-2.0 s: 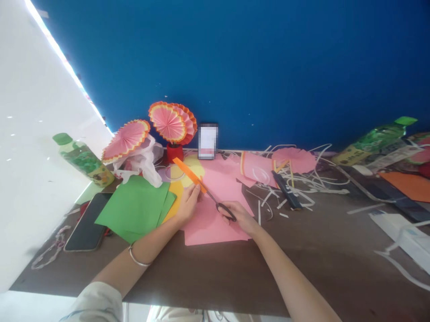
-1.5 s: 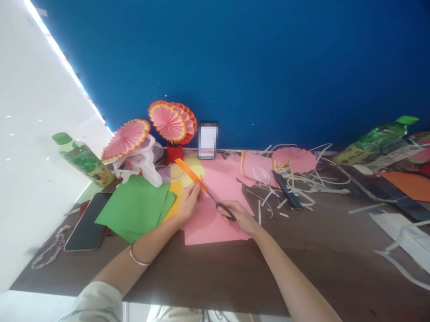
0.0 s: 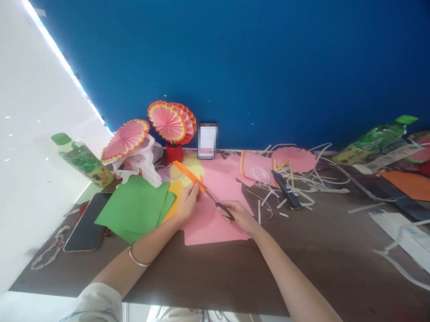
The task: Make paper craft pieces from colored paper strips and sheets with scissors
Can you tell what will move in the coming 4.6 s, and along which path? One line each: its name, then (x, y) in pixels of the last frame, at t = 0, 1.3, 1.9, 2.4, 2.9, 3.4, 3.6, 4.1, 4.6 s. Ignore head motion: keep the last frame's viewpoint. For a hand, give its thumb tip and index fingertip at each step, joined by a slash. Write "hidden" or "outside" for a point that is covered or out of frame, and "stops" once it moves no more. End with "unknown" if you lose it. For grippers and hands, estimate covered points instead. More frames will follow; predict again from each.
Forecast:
wide orange paper strip: (189, 175) (190, 177) (197, 182) stops
right hand: (216, 206)/(228, 215) (216, 208)/(226, 218) (217, 208)/(221, 217) (217, 206)/(219, 216) (216, 206)/(221, 216) (217, 209)/(218, 216) (216, 209)/(216, 215) (216, 209)/(217, 215) (217, 209)/(222, 217)

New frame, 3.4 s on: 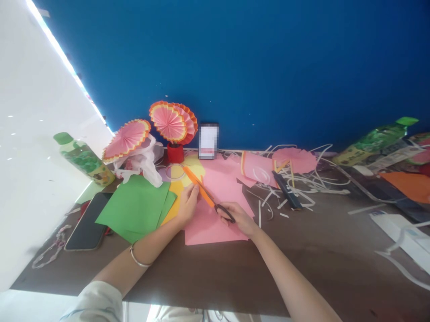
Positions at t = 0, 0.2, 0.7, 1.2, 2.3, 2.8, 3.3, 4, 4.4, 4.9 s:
wide orange paper strip: (198, 185) (199, 185) (199, 185) (198, 185) (201, 188) (201, 188) (202, 189) (206, 194) (209, 197) (210, 197)
left hand: (198, 185)/(198, 196) (199, 186)/(199, 197) (198, 186)/(199, 197) (198, 185)/(199, 197) (198, 185)/(197, 196) (197, 185)/(197, 196) (200, 187)/(200, 197) (204, 190)/(203, 201) (208, 193)/(207, 203) (209, 194)/(207, 205)

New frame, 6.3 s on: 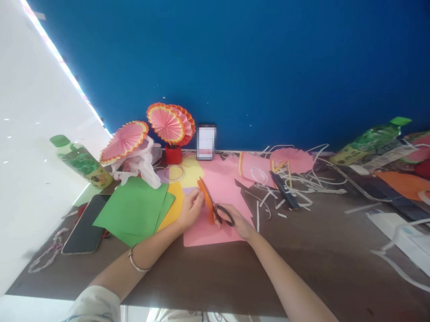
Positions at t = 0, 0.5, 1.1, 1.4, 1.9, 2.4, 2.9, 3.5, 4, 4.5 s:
black-handled scissors: (215, 206) (215, 206) (214, 207) (215, 206) (215, 205) (214, 205) (214, 204) (225, 195) (227, 189) (226, 189)
wide orange paper strip: (207, 199) (207, 199) (206, 199) (206, 199) (208, 201) (207, 201) (208, 202) (202, 200) (169, 170) (177, 193)
left hand: (203, 192)/(202, 203) (202, 192)/(201, 204) (201, 192)/(201, 203) (200, 191)/(200, 203) (205, 195)/(203, 207) (204, 196)/(203, 206) (203, 195)/(203, 206) (193, 188)/(193, 200) (169, 170)/(170, 176) (181, 181)/(175, 182)
right hand: (215, 208)/(218, 221) (214, 208)/(219, 219) (214, 208)/(219, 218) (213, 208)/(222, 217) (216, 206)/(217, 219) (215, 206)/(218, 219) (215, 207)/(221, 218) (223, 200)/(227, 208) (228, 196)/(231, 195) (228, 196)/(232, 195)

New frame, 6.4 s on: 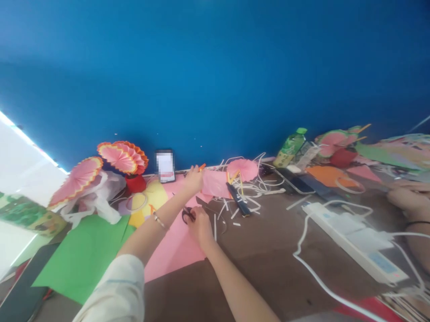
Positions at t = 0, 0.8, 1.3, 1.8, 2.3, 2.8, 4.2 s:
wide orange paper strip: (200, 168) (191, 173) stops
green paper sheets: (84, 257) (54, 265) (67, 281) (35, 277) (50, 269) stops
golden yellow paper sheet: (138, 219) (138, 219) (123, 275) (105, 277) stops
pale yellow paper sheet: (152, 197) (152, 197) (152, 197) (152, 197) (152, 197) (152, 197) (138, 217)
left hand: (198, 177)/(205, 171) (120, 228)/(126, 216) (133, 238)/(137, 224) (106, 228)/(112, 222) (151, 205)/(149, 200) (131, 192)/(139, 189) (134, 196)/(141, 190)
right hand: (190, 215)/(190, 216) (187, 216)/(186, 212) (187, 216)/(185, 211) (187, 216)/(186, 213) (187, 215)/(186, 213) (189, 215)/(188, 215) (171, 232)/(171, 215)

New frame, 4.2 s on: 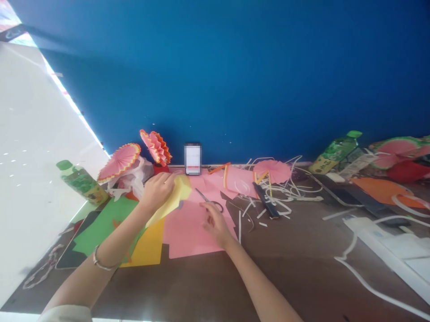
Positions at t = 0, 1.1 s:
green paper sheets: (105, 229) (115, 228)
pale yellow paper sheet: (168, 202) (161, 211)
left hand: (169, 182)/(174, 178) (111, 250)/(110, 239)
right hand: (201, 220)/(200, 205) (175, 231)/(160, 221)

